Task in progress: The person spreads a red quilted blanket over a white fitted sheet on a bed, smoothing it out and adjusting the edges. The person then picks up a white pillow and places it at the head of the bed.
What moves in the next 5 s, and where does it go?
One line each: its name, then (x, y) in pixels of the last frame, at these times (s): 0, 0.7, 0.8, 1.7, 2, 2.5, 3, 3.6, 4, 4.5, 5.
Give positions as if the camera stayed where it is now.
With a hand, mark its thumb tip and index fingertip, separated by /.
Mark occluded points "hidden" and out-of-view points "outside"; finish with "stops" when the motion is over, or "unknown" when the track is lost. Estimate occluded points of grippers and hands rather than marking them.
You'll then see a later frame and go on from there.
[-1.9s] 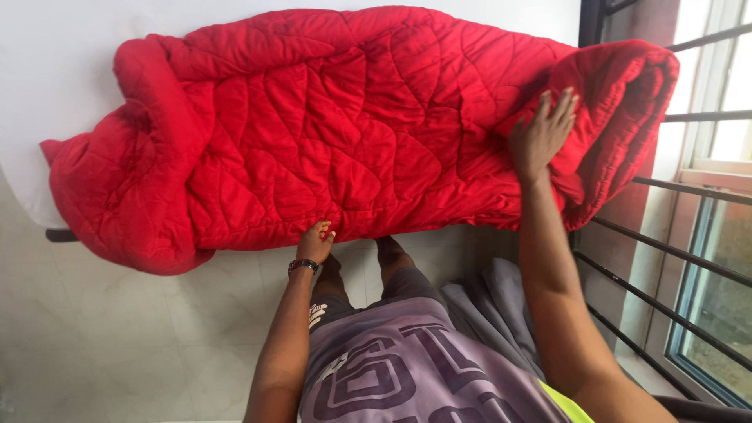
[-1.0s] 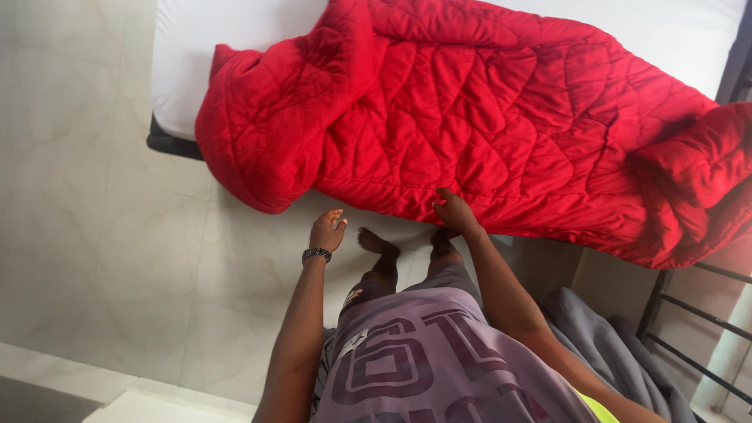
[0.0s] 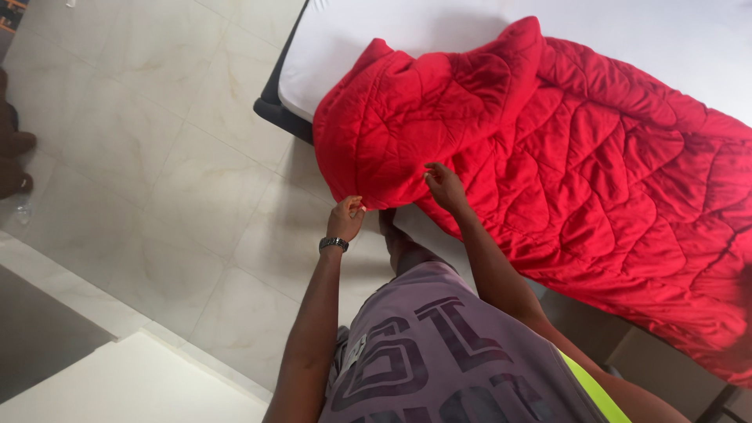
red quilted blanket: (552, 176) (535, 135) (530, 134) (443, 99) (432, 99) (454, 88) (446, 88) (376, 49) (362, 56) (355, 68) (329, 25)
left hand: (365, 208)/(360, 197) (328, 151)/(327, 144) (326, 150)/(325, 142) (246, 92)/(251, 85) (267, 46)/(268, 41) (311, 23)/(319, 45) outside/(295, 13) outside outside outside outside
right hand: (425, 175)/(425, 165) (360, 92)/(379, 99) (356, 90)/(380, 99) (339, 101)/(332, 104) (333, 80)/(327, 74) (313, 55)/(307, 39) (304, 41)/(304, 39) (298, 69)/(304, 75) (294, 132)/(290, 137) (314, 132)/(321, 134) (249, 84)/(267, 100)

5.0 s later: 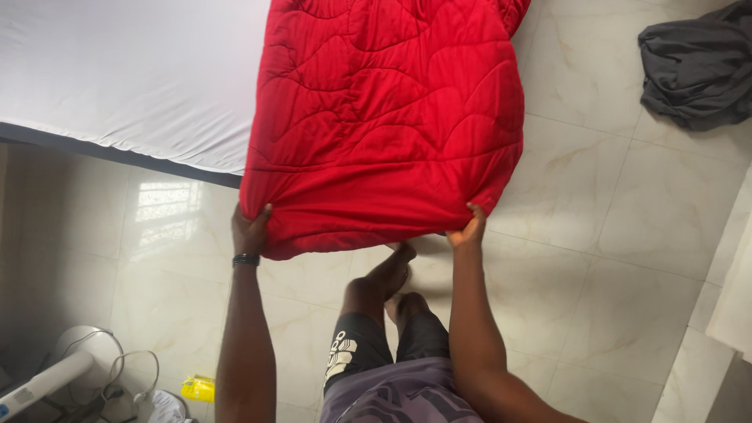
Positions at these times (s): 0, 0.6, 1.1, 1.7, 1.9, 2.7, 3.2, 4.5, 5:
red quilted blanket: (388, 118) (355, 118) (341, 152) (357, 156) (361, 153) (361, 138) (356, 130) (354, 114) (353, 106)
left hand: (271, 205)/(258, 196) (218, 200)/(207, 187) (201, 219)/(201, 221) (246, 232)/(243, 228) (249, 211)/(235, 204) (234, 172)/(231, 174) (229, 154)/(230, 156) (353, 190)/(342, 162) (353, 185)/(340, 155)
right hand: (468, 205)/(467, 193) (433, 236)/(439, 221) (406, 264)/(431, 268) (427, 278)/(421, 261) (436, 268)/(426, 261) (442, 259)/(462, 272) (471, 188)/(470, 200) (408, 228)/(428, 214) (426, 259)/(430, 251)

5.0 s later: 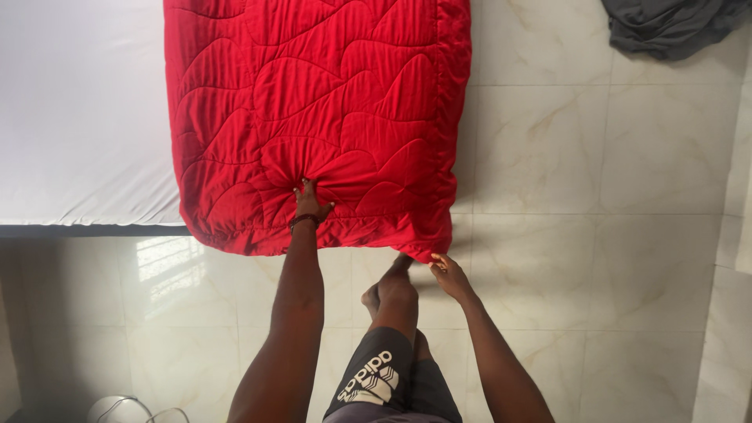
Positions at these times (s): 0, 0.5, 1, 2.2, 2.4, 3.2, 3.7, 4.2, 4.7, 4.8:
red quilted blanket: (315, 123) (312, 95) stops
left hand: (335, 204)/(315, 176) (333, 206)/(305, 180) (381, 193)/(345, 180) (418, 110)/(393, 117) (414, 104)/(394, 121) (415, 95)/(401, 125) (391, 11)/(368, 26) outside outside outside
right hand: (429, 264)/(431, 254) (445, 217)/(442, 209) (461, 186)/(456, 178) (507, 31)/(497, 33) (479, 15)/(468, 12) outside outside outside outside outside

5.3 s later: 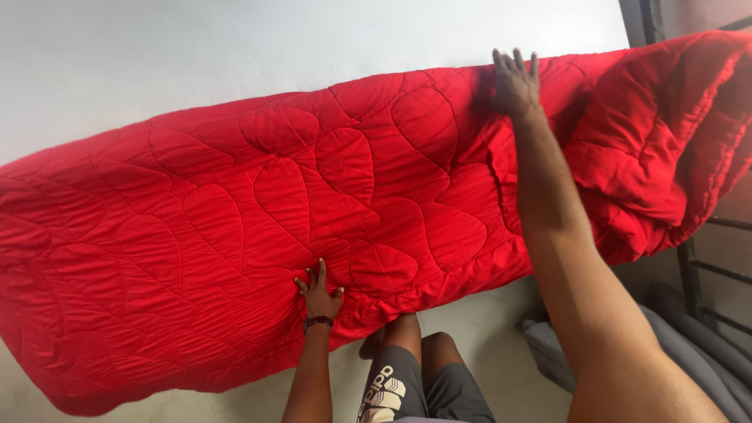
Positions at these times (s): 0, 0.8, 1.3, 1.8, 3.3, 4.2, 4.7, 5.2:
red quilted blanket: (358, 211) (380, 218) (383, 214) (385, 199) (411, 224) (420, 209) (397, 226) (410, 223)
left hand: (342, 289)/(321, 258) (340, 291)/(317, 261) (339, 292)/(309, 260) (344, 281)/(304, 265) (474, 119)/(470, 109) (496, 37)/(486, 36) (478, 158)/(469, 152) (488, 140)/(492, 124)
right hand: (489, 94)/(496, 46) (529, 139)/(533, 126) (547, 125)/(545, 119) (586, 40)/(590, 38) (645, 207)/(664, 183) (703, 112)/(670, 124) (565, 136)/(554, 118) (661, 120)/(653, 113)

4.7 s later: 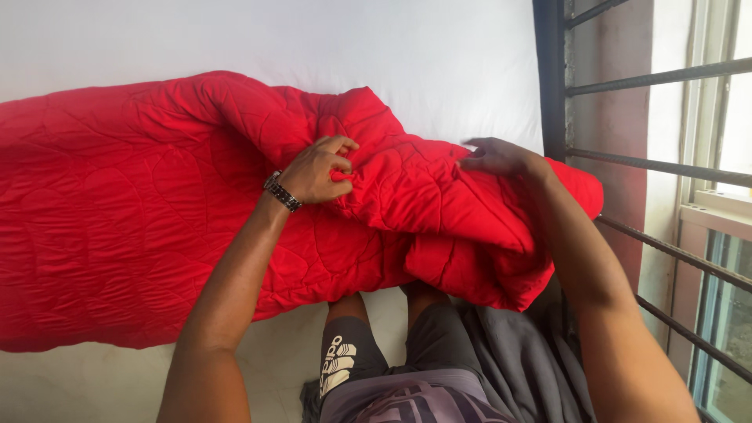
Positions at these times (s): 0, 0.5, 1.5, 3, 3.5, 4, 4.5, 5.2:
red quilted blanket: (311, 223) (310, 223) (285, 186) (280, 166) (317, 160) (324, 159) (336, 180) (318, 193)
left hand: (346, 184)/(342, 176) (348, 172)/(353, 157) (370, 156)/(372, 142) (381, 21)/outside (464, 89)/(464, 62) (464, 78)/(454, 54) (450, 268)/(441, 220) (439, 258)/(451, 249)
right hand: (460, 165)/(463, 142) (534, 169)/(532, 160) (510, 85)/(511, 66) (543, 15)/outside (530, 226)/(557, 205) (632, 184)/(657, 164) (592, 225)/(604, 213) (512, 200)/(504, 190)

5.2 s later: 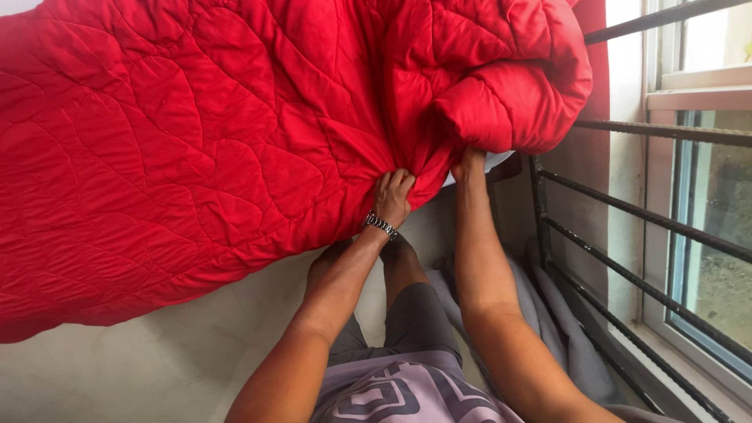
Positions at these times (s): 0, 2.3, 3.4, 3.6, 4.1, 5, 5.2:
red quilted blanket: (264, 135) (305, 102) (276, 93) (266, 96) (277, 100) (254, 112) (267, 117)
left hand: (401, 192)/(412, 180) outside outside outside (237, 24)/outside (351, 121)/(318, 78) (427, 159)/(417, 106)
right hand: (476, 125)/(469, 118) (494, 169)/(496, 168) (468, 27)/(486, 25) (469, 28)/(490, 16) outside outside (437, 15)/outside

